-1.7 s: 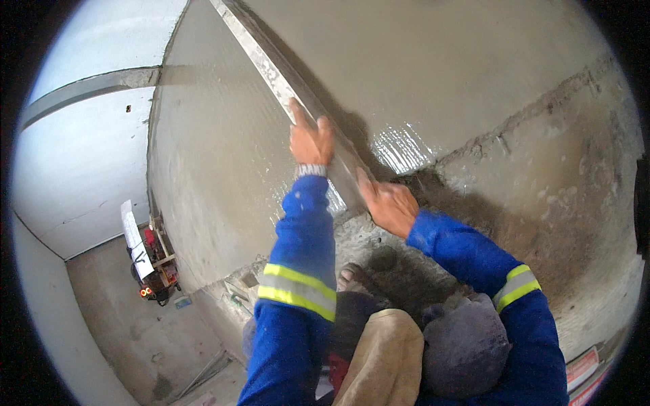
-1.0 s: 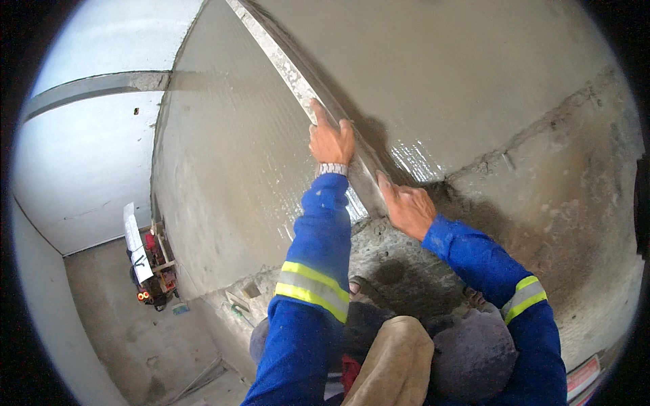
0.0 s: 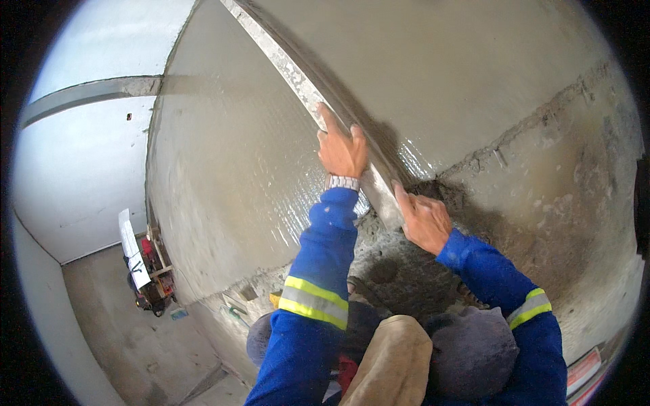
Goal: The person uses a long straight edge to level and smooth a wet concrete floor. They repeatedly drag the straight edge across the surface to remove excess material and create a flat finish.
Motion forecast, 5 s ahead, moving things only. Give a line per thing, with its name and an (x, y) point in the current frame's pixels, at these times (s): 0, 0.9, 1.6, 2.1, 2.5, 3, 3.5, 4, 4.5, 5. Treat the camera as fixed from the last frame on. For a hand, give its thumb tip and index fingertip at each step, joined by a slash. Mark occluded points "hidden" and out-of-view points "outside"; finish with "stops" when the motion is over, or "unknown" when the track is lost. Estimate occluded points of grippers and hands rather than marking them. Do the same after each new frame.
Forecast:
long metal straight edge: (308, 91) (313, 82) (328, 78) (329, 57) (339, 60) (344, 58) (348, 56) (343, 42) (350, 43) (357, 39)
left hand: (351, 129)/(314, 104) (356, 112)/(316, 87) (370, 109)/(330, 84) (377, 91)/(334, 66) (388, 94)/(344, 69) (393, 94)/(349, 65) (392, 89)/(350, 62) (387, 70)/(346, 46) (395, 77)/(352, 51) (398, 73)/(356, 46)
right hand: (403, 206)/(396, 180) (410, 196)/(404, 170) (426, 199)/(420, 169) (436, 182)/(429, 151) (445, 189)/(440, 154) (450, 191)/(446, 157) (450, 182)/(445, 148) (442, 159)/(438, 127) (449, 170)/(445, 140) (452, 166)/(449, 135)

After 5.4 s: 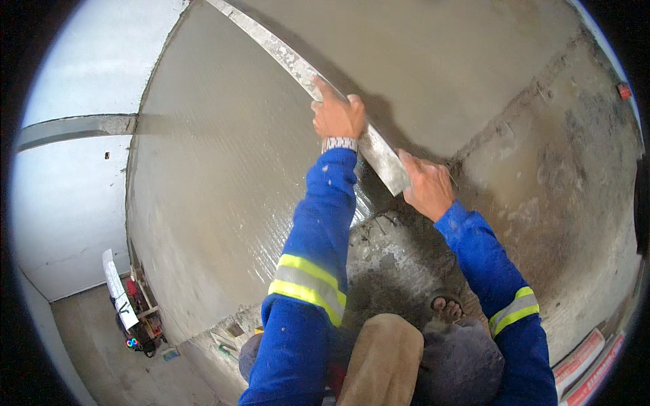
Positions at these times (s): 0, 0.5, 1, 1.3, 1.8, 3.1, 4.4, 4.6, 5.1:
long metal straight edge: (303, 74) (299, 73) (246, 98) (239, 117) (261, 124) (280, 118) (285, 105) (291, 104) (300, 103)
left hand: (351, 101)/(309, 80) (345, 99)/(307, 80) (282, 126)/(250, 107) (281, 140)/(250, 124) (309, 155)/(274, 137) (322, 141)/(286, 124) (335, 322)/(334, 316) (340, 318)/(337, 314) (341, 319)/(340, 316)
right hand: (408, 184)/(402, 154) (402, 180)/(396, 152) (332, 218)/(322, 184) (338, 217)/(326, 190) (366, 225)/(351, 194) (377, 216)/(348, 195) (363, 170)/(350, 127) (369, 161)/(350, 123) (380, 165)/(362, 129)

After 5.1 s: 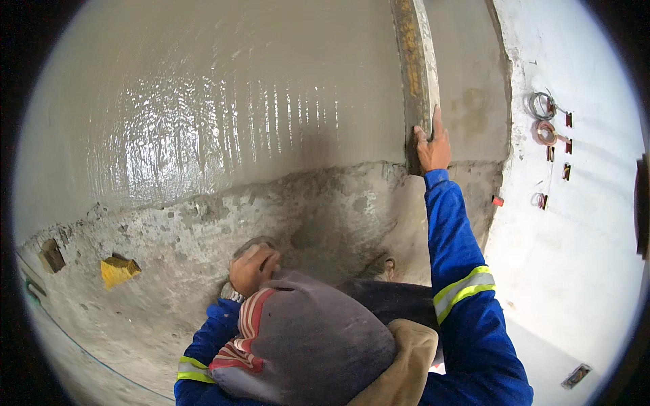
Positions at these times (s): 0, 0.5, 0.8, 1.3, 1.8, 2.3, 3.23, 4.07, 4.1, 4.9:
long metal straight edge: (419, 49) outside outside outside (423, 7) (429, 5) (436, 11) (439, 19) (438, 19) (448, 23)
right hand: (417, 132)/(440, 109) (416, 124)/(439, 102) (417, 113)/(440, 92) (415, 122)/(437, 100) (420, 118)/(441, 98) (423, 115)/(444, 94) (432, 115)/(454, 97) (432, 121)/(453, 102) stops

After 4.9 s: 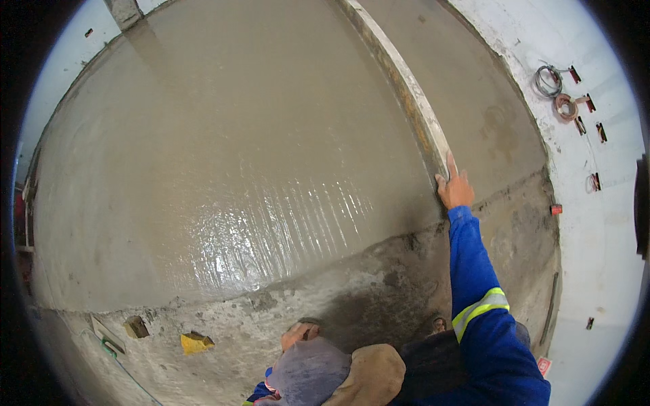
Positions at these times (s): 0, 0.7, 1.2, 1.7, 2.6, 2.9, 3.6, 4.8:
long metal straight edge: (405, 77) (413, 77) (417, 78) (426, 89) (442, 100) (448, 89) (451, 81) (450, 56)
right hand: (437, 177)/(450, 151) (445, 176)/(458, 151) (447, 177)/(459, 151) (452, 182)/(466, 158) (451, 190)/(464, 159) (449, 190)/(462, 159) (571, 247)/(576, 243) (588, 299)/(588, 294)

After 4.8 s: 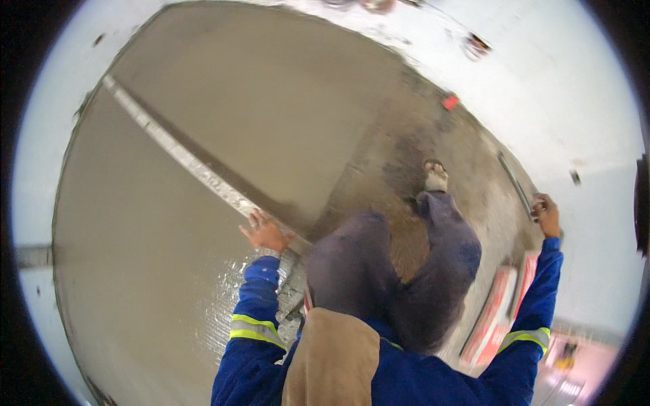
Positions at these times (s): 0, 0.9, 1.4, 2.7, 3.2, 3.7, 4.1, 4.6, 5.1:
long metal straight edge: (181, 154) (203, 155) (216, 183) (206, 160) (214, 155) (220, 151) (227, 148) (226, 142) (218, 120)
left hand: (292, 235)/(259, 211) (269, 228)/(248, 222) (261, 225)/(239, 227) (261, 220)/(239, 217) (270, 216)/(248, 211) (271, 205)/(248, 200) (274, 196)/(252, 190) (274, 189)/(252, 182) (269, 175)/(248, 166)
right hand: (536, 206)/(536, 196) (416, 199)/(416, 192) (434, 187)/(427, 182) stops

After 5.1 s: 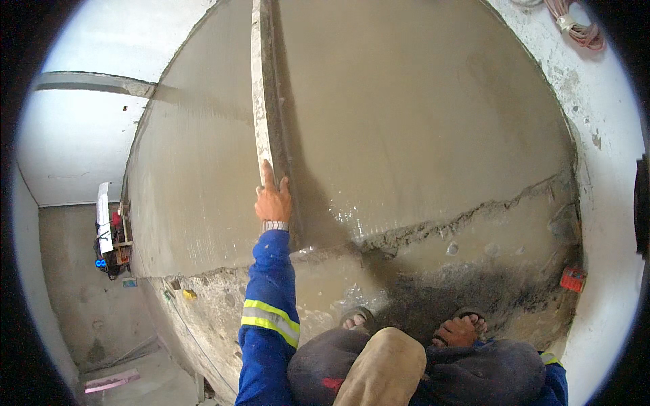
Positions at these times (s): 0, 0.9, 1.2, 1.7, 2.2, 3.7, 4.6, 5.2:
long metal straight edge: (262, 91) (277, 84) (279, 87) (291, 82) (298, 64) (333, 54) (346, 47) (357, 33)
left hand: (285, 181)/(263, 161) (304, 163)/(280, 142) (301, 162)/(276, 141) (317, 171)/(292, 149) (326, 160)/(301, 136) (363, 140)/(338, 113) (382, 136)/(356, 107) (391, 115)/(368, 83)

